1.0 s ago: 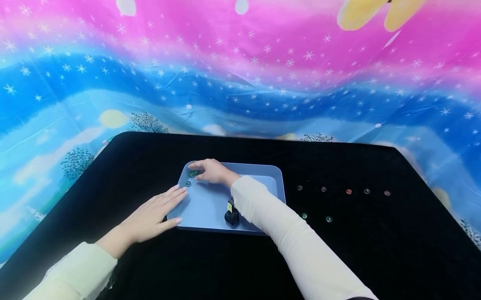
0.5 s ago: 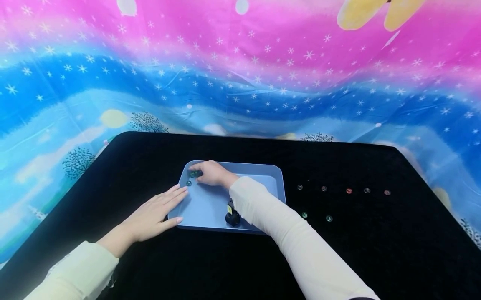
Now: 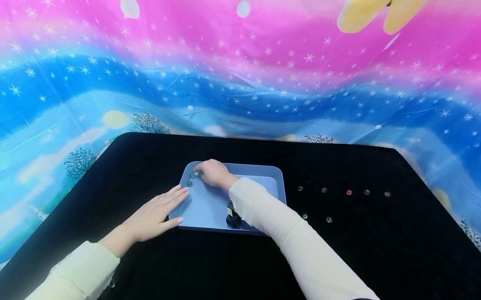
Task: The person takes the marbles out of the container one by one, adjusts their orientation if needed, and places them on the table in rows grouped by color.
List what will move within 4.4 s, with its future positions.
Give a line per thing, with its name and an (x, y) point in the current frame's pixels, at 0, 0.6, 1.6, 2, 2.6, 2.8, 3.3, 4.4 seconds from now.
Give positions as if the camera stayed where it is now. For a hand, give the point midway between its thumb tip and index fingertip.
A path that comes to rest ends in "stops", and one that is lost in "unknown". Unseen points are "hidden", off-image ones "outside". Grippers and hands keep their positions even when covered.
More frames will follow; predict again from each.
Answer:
green glass marble: (201, 174) (204, 175) (212, 172) (218, 176) (229, 185) (235, 188) (250, 193) (304, 201)
right hand: (199, 173) (203, 174) (211, 170) (218, 177) (230, 186) (236, 189) (252, 194) (310, 200)

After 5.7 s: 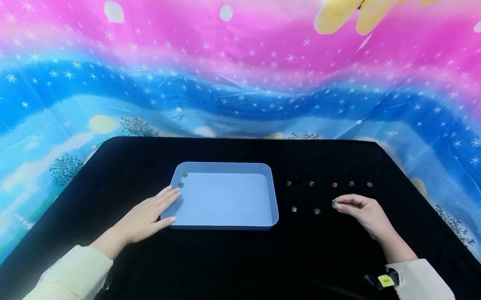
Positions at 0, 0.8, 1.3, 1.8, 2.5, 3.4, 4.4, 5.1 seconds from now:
right hand: (340, 205) (348, 205) (347, 207) (348, 206) (348, 201) (308, 199) (275, 188) (250, 168)

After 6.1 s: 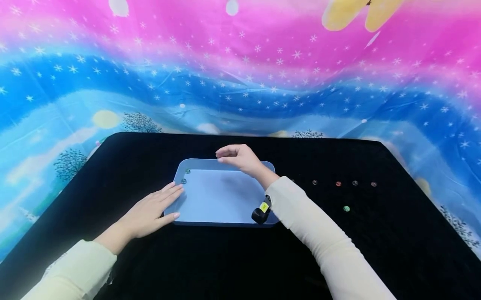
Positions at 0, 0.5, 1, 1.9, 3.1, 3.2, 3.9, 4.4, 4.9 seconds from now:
dark green glass marble: (188, 171) (188, 171) (188, 171) (189, 169) (188, 171) (188, 170) (191, 159) (195, 155) (200, 169)
right hand: (219, 157) (206, 162) (195, 169) (188, 170) (187, 171) (188, 170) (191, 160) (196, 156) (201, 170)

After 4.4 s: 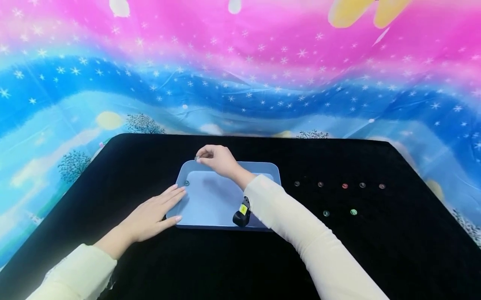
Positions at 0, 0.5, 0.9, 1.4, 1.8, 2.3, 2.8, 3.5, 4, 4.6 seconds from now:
dark green glass marble: (197, 158) (202, 172) (214, 181) (233, 187) (244, 190) (261, 194) (281, 198) (305, 206) (334, 211) (367, 213)
right hand: (198, 159) (204, 173) (215, 182) (235, 188) (246, 191) (264, 194) (283, 198) (311, 207) (341, 212) (373, 214)

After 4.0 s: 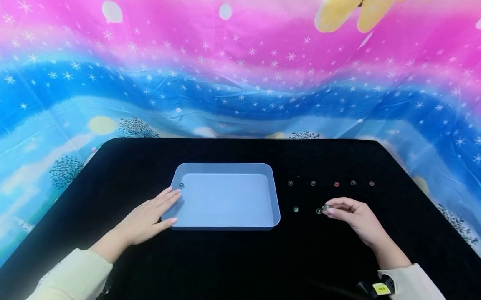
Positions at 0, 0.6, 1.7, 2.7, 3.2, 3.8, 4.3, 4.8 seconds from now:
dark green glass marble: (325, 208) (357, 209) (370, 206) (369, 208) stops
right hand: (332, 209) (363, 210) (374, 208) (373, 208) (373, 208) (375, 209) (381, 208) (355, 199)

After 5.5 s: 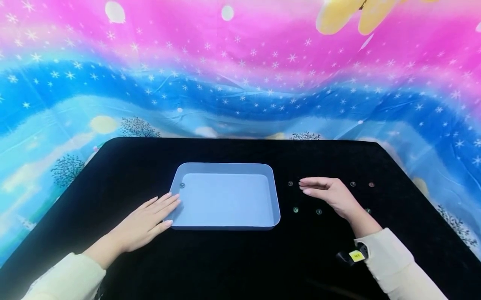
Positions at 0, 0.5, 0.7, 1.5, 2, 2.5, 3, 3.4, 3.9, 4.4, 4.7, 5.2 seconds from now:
right hand: (306, 186) (272, 174) (262, 172) (234, 164) (220, 165) (209, 166) (197, 175) (190, 181) (183, 184) (183, 183) (183, 182) (186, 179)

